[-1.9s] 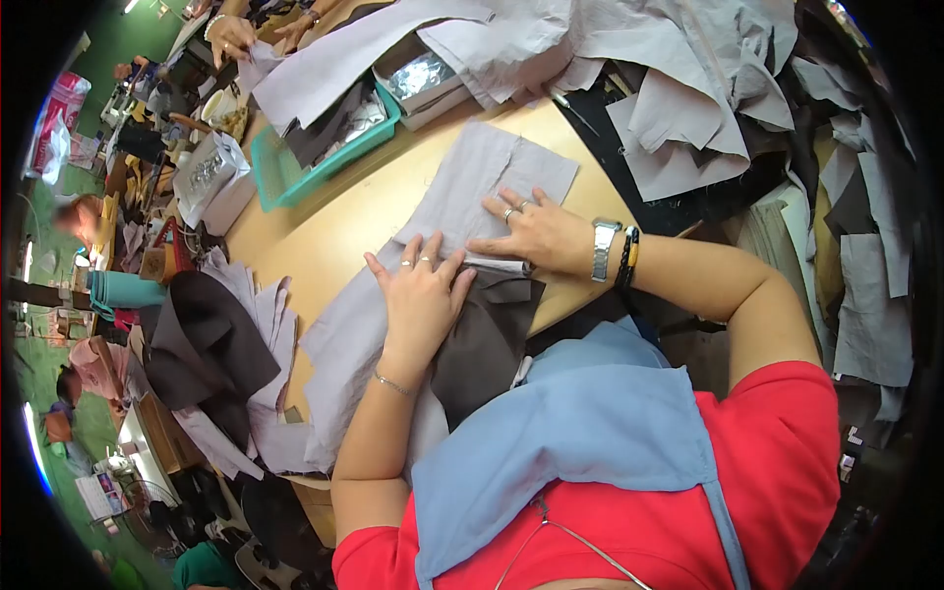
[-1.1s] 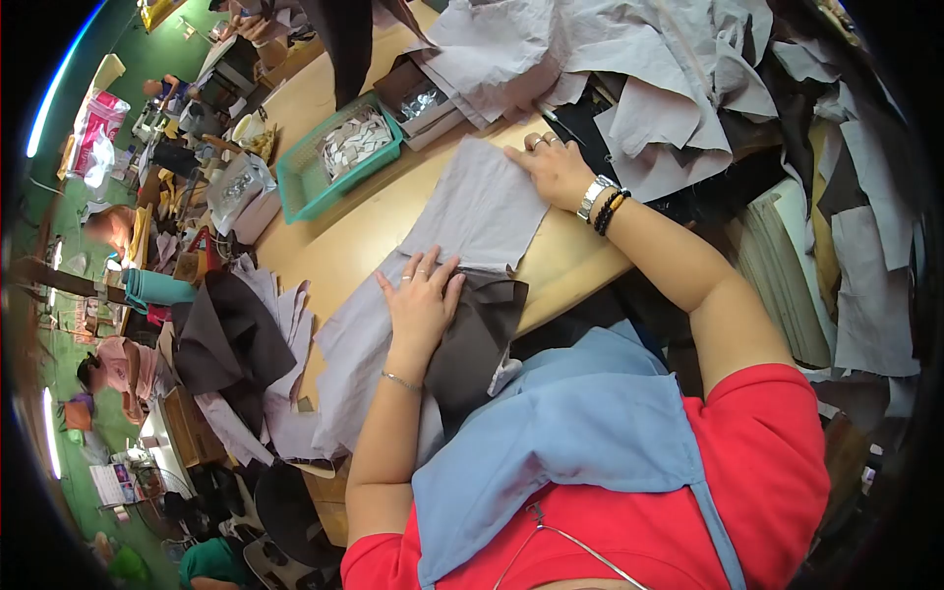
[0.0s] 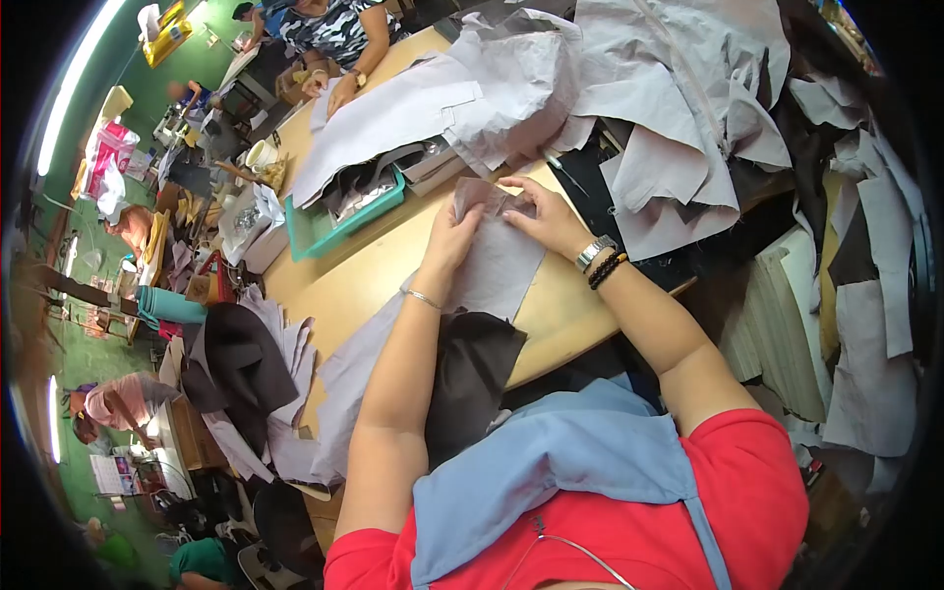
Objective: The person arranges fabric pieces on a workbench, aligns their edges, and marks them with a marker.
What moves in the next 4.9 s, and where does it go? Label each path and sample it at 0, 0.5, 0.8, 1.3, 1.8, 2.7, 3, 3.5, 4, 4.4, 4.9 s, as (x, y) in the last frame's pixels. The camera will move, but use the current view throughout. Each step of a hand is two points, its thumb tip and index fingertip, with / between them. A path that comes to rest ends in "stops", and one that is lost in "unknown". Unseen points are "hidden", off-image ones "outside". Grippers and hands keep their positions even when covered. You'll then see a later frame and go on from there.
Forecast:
light grey and dark brown sewn fabric piece: (454, 314) (464, 310) (464, 314) (467, 316) (469, 325) (445, 355) (398, 350) (391, 371) (395, 357) (381, 332) (431, 303)
left hand: (486, 206)/(485, 199) (504, 212)/(503, 205) (498, 213)/(494, 202) (483, 243)/(486, 239) (485, 259)/(494, 264) (383, 358)/(364, 355) (309, 274)/(307, 275) (369, 358)/(353, 334) (335, 309)/(330, 297) (341, 314)/(336, 303) (372, 307)/(353, 291)
right hand: (507, 217)/(504, 182) (512, 219)/(508, 194) (510, 215)/(508, 210) (522, 224)/(523, 220) (521, 230)/(517, 227) (523, 199)/(525, 189) (512, 217)/(513, 197) (458, 378)/(472, 347) (445, 324)/(437, 301) (465, 347)/(467, 341) (500, 294)/(505, 265)

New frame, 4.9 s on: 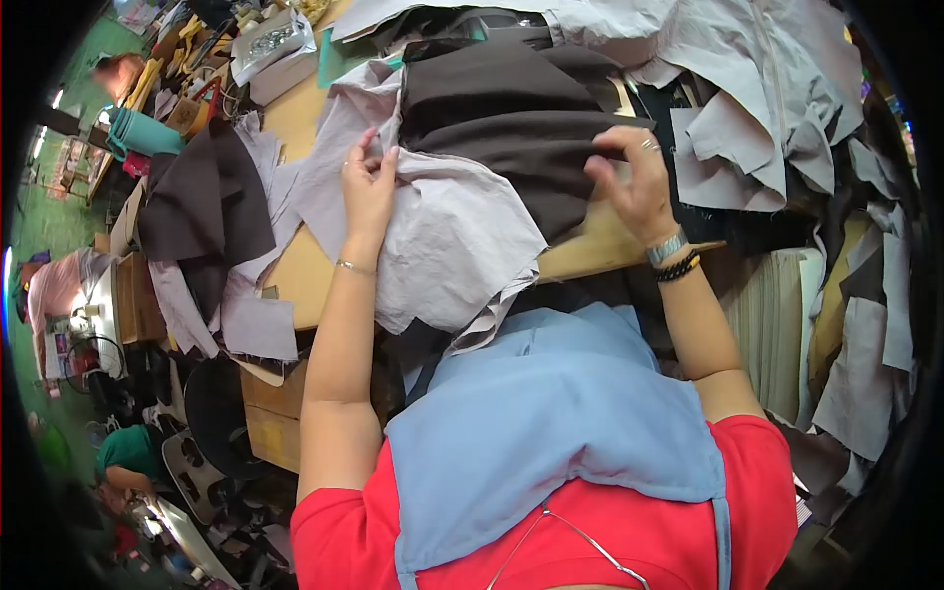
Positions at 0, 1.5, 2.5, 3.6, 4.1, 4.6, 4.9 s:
light grey and dark brown sewn fabric piece: (472, 170) (462, 169) (532, 182) (399, 205) (396, 185) (355, 214) (347, 214)
left hand: (403, 154)/(384, 133) (408, 177)/(435, 179) (538, 138)/(582, 182) (514, 156)/(530, 168) (503, 144)/(509, 131) (210, 152)/(223, 141) (247, 53)/(251, 50)
right hand: (578, 174)/(591, 148) (536, 211)/(498, 177) (623, 188)/(601, 184) (562, 91)/(562, 49) (534, 144)/(525, 133) (373, 163)/(346, 129) (379, 178)/(339, 156)

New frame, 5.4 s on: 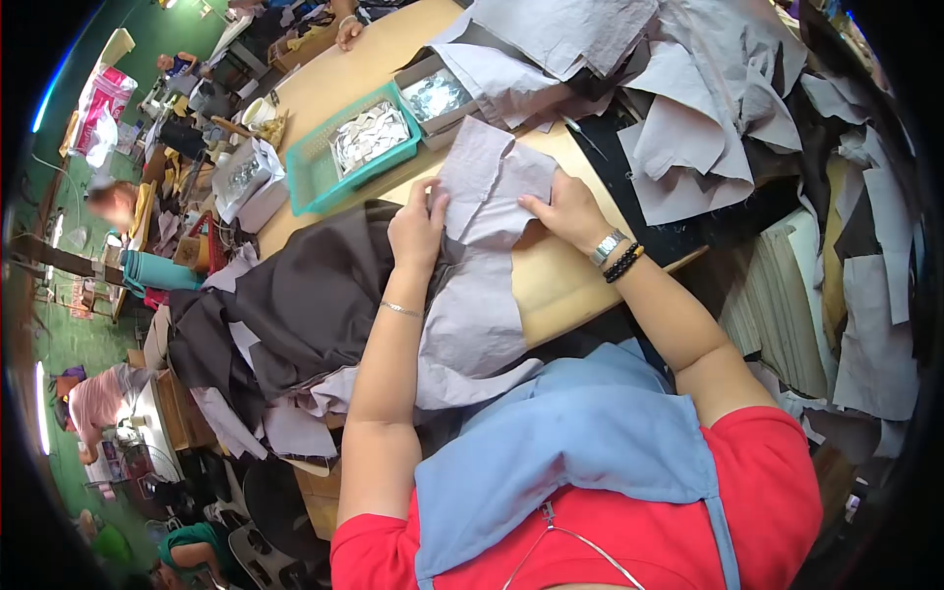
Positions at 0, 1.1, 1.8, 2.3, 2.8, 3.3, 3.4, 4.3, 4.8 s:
grey-green marker pen: (578, 134) (578, 134) (578, 134) (582, 129) (536, 170) (531, 193) (517, 211) (503, 223) (514, 225)
left hand: (448, 199)/(435, 183) (448, 264)/(456, 243) (489, 246)/(469, 224) (493, 257)/(469, 228) (475, 252)/(457, 256) (484, 268)/(463, 229) (484, 269)/(461, 226) unknown
right hand: (521, 199)/(534, 159) (533, 188)/(527, 181) (534, 184)/(535, 182) (599, 141)/(599, 133) (515, 193)/(518, 189) (499, 219)/(501, 212) (489, 236)/(491, 228) (483, 249)/(486, 242) (491, 238)/(493, 232)

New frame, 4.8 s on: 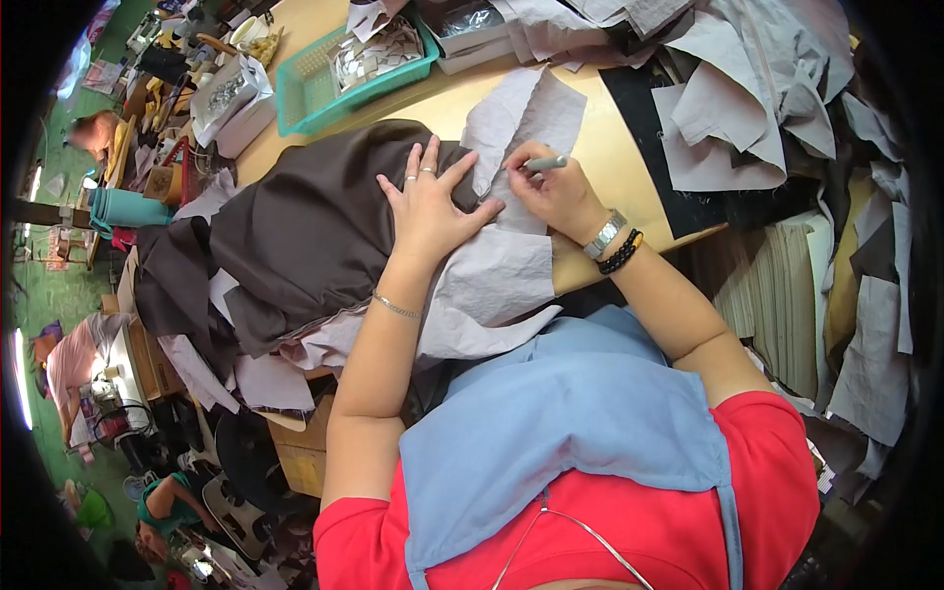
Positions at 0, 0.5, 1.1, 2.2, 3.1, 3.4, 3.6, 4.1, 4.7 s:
grey-green marker pen: (540, 164) (527, 174) (534, 161) (533, 162) (548, 146) (545, 146) (543, 142) (552, 123) (559, 134)
right hand: (511, 175)/(514, 168) (503, 189)/(507, 180) (511, 171)/(516, 164) (510, 169)/(515, 163) (516, 163)/(520, 154) (514, 165)/(520, 155) (511, 163)/(516, 153) (532, 136)/(537, 128) (526, 150)/(529, 141)

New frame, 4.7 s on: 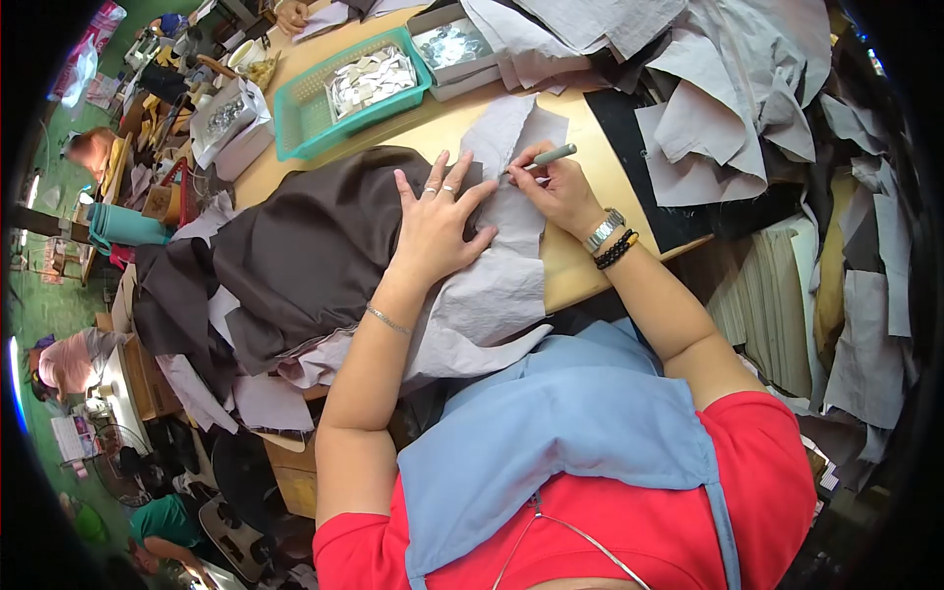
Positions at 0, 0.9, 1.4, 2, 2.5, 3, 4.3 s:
grey-green marker pen: (546, 158) (555, 136) (544, 136) (543, 139) (542, 142) (542, 146) (543, 137)
left hand: (489, 231)/(492, 183) (511, 217)/(475, 141) unknown
right hand: (515, 173)/(518, 165) (524, 150)/(527, 146) (515, 152)/(517, 144) (513, 155)/(516, 146) (512, 159)/(517, 152) (510, 164)/(514, 157) (517, 147)/(521, 142)

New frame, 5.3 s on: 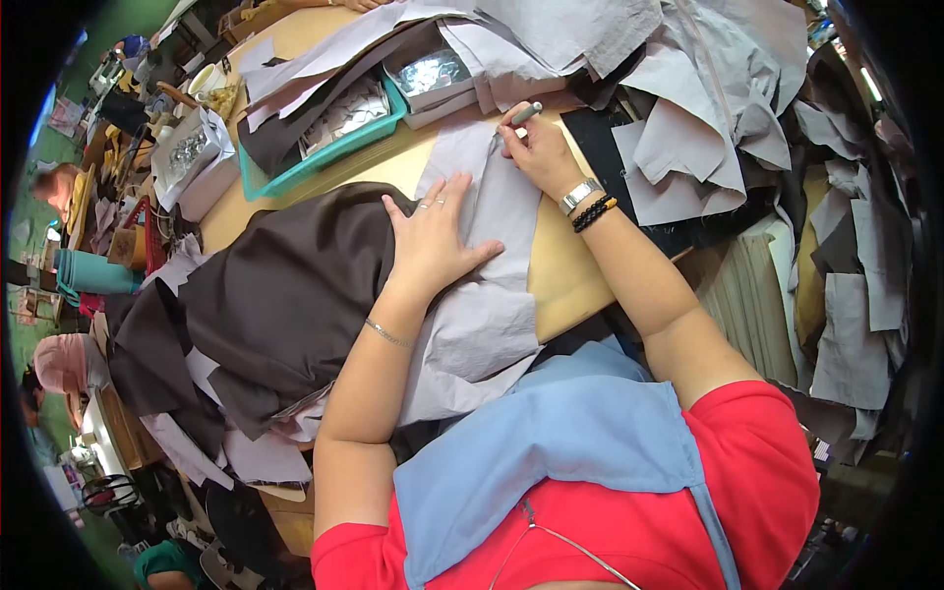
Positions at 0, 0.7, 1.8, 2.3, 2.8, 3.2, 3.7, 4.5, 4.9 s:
grey-green marker pen: (521, 118) (541, 130) (548, 134) (535, 127) (551, 132) (546, 134) (544, 136) (539, 124) (533, 116)
right hand: (503, 131)/(504, 129) (513, 139)/(515, 134) (515, 140)/(515, 135) (509, 133)/(513, 130) (520, 135)/(524, 133) (516, 141)/(519, 138) (515, 145)/(517, 140) (515, 129)/(517, 127) (513, 123)/(516, 122)

